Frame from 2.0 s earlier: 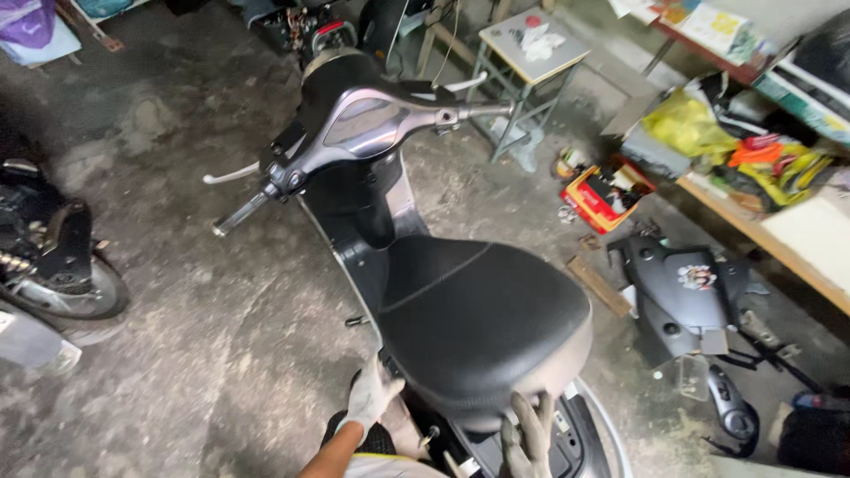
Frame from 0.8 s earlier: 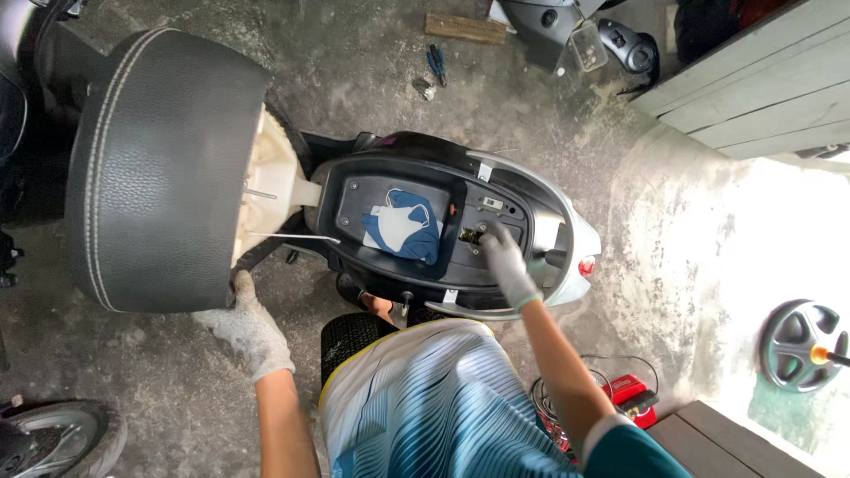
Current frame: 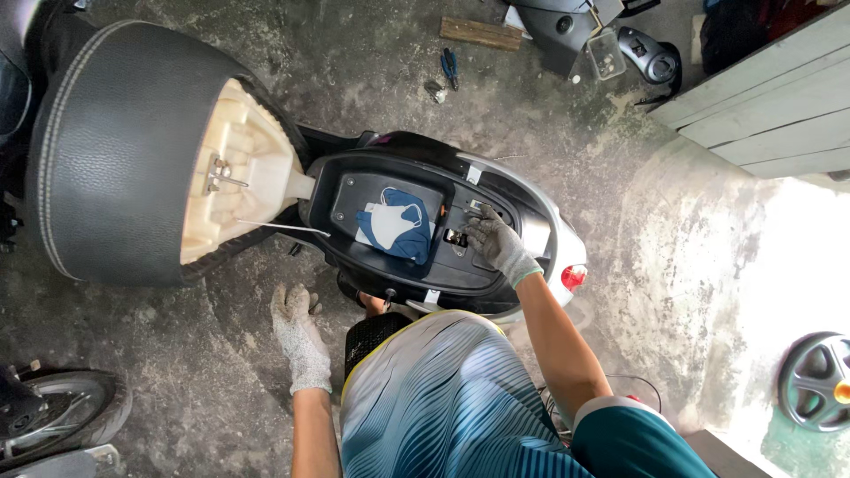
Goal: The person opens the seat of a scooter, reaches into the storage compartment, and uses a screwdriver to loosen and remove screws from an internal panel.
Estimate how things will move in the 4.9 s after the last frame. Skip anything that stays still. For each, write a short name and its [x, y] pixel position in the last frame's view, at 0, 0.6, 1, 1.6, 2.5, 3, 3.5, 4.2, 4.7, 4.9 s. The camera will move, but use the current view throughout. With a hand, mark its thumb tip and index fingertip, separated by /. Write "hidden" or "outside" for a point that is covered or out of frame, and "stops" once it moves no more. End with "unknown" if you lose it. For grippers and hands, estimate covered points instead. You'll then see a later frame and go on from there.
yellow and black screwdriver: hidden hidden hidden [588, 354] [588, 354] [588, 354] [629, 427] [533, 434] [512, 424] [512, 413]
left hand: [304, 291]/[281, 284] [360, 261]/[363, 254] [439, 206]/[411, 208] [447, 185]/[416, 192] [580, 296]/[581, 271] [576, 334]/[573, 318] [572, 334]/[568, 324] [577, 339]/[568, 333] [568, 233]/[559, 232] [556, 250]/[545, 243]
right hand: [483, 222]/[482, 204] [422, 272]/[413, 263] [525, 384]/[513, 375] outside [456, 423]/[442, 421] [551, 417]/[542, 417] [583, 406]/[570, 402] [493, 417]/[491, 415] [459, 418]/[457, 413] [459, 404]/[456, 398]

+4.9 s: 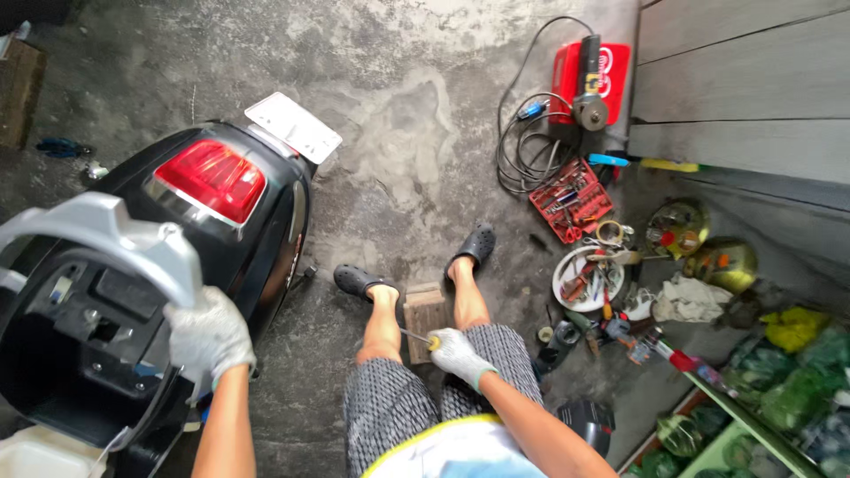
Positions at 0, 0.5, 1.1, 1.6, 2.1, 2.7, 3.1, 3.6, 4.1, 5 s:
yellow and black screwdriver: [430, 341] [374, 354] [366, 383] [326, 424] outside outside outside outside outside outside
left hand: [201, 291]/[190, 310] [229, 304]/[213, 322] [256, 303]/[240, 318] [234, 332]/[216, 338] outside/[223, 466] outside [198, 460]/[187, 454] [190, 464]/[182, 457] [171, 433]/[183, 429] [185, 426]/[193, 429]
right hand: [436, 344]/[431, 343] [388, 361]/[377, 355] [372, 372]/[374, 366] [351, 378]/[352, 376] [222, 436]/[239, 441] [190, 424]/[221, 426] [216, 396]/[226, 397] [235, 384]/[244, 382] [235, 402]/[206, 374] [222, 427]/[206, 428]

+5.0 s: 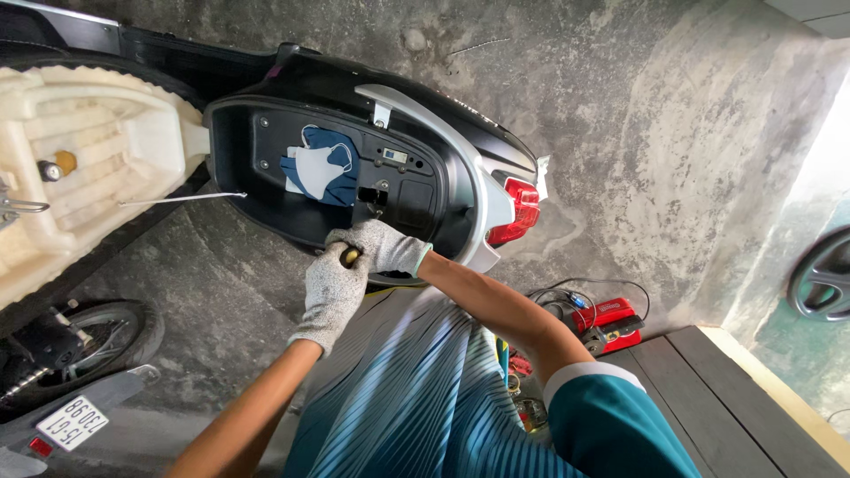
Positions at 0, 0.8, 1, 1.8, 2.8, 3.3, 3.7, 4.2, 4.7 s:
yellow and black screwdriver: [352, 254] [348, 245] [342, 243] [338, 236] [365, 216] hidden hidden hidden hidden
left hand: [369, 257]/[355, 254] [324, 252]/[355, 240] [324, 250]/[342, 242] [334, 248]/[311, 244] [359, 212]/[325, 218] [360, 212]/[367, 207] [379, 211]/[358, 202] [358, 209]/[362, 207] [347, 204]/[345, 200]
right hand: [343, 265]/[331, 244] [370, 236]/[355, 241] [369, 221]/[355, 226] [358, 227]/[341, 237] [362, 230]/[367, 201] [394, 169]/[394, 154] [383, 192]/[384, 174] [370, 201]/[364, 186] [346, 210]/[353, 186]

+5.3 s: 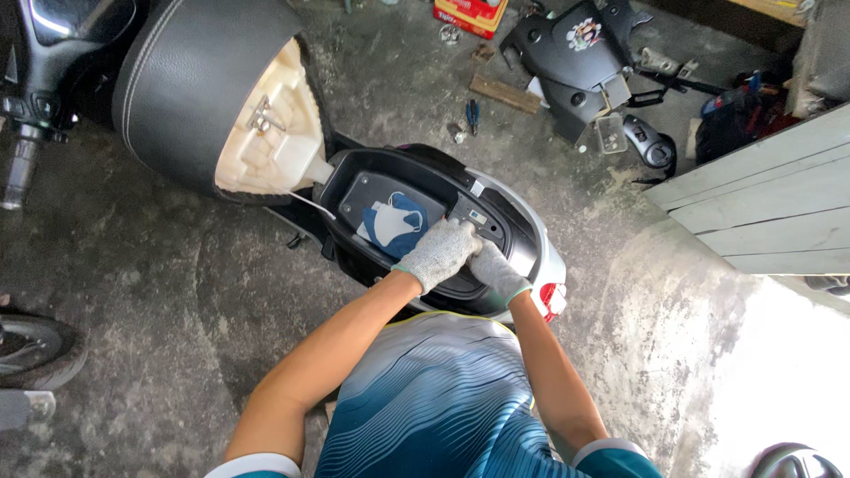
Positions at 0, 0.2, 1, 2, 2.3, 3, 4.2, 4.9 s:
left hand: [466, 252]/[472, 253] [481, 240]/[462, 236] [466, 241]/[486, 239] [464, 248]/[471, 239] [470, 234]/[454, 236] [470, 256]/[467, 248] [470, 233]/[442, 249] [477, 241]/[456, 222]

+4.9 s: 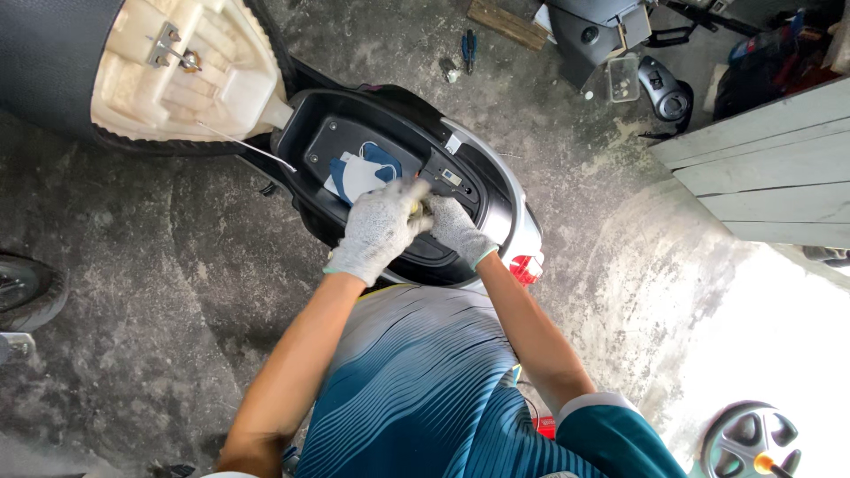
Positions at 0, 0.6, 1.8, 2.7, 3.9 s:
yellow and black screwdriver: [418, 208] [413, 210] [402, 238] [414, 213] [422, 209]
left hand: [431, 211]/[409, 188] [424, 212]/[401, 211] [402, 239]/[385, 232] [416, 213]/[398, 209] [426, 213]/[407, 206]
right hand: [420, 221]/[417, 204] [421, 224]/[409, 214] [423, 234]/[432, 225] [446, 231]/[453, 224] [448, 234]/[451, 221]

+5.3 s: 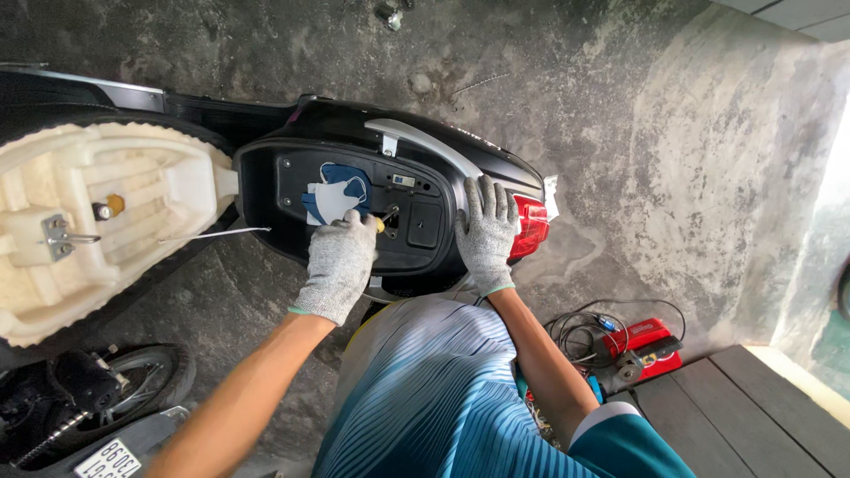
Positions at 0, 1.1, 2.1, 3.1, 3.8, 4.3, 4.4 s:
left hand: [379, 248]/[354, 233] [359, 237]/[379, 239] [360, 261]/[370, 237] [374, 206]/[355, 224] [358, 248]/[363, 232] [374, 218]/[369, 237] [367, 222]/[368, 248]
right hand: [461, 213]/[471, 177] [454, 213]/[462, 179] [404, 207]/[404, 199] [379, 171]/[356, 178] [383, 247]/[375, 229] [393, 178]/[376, 188] [384, 185]/[378, 189]

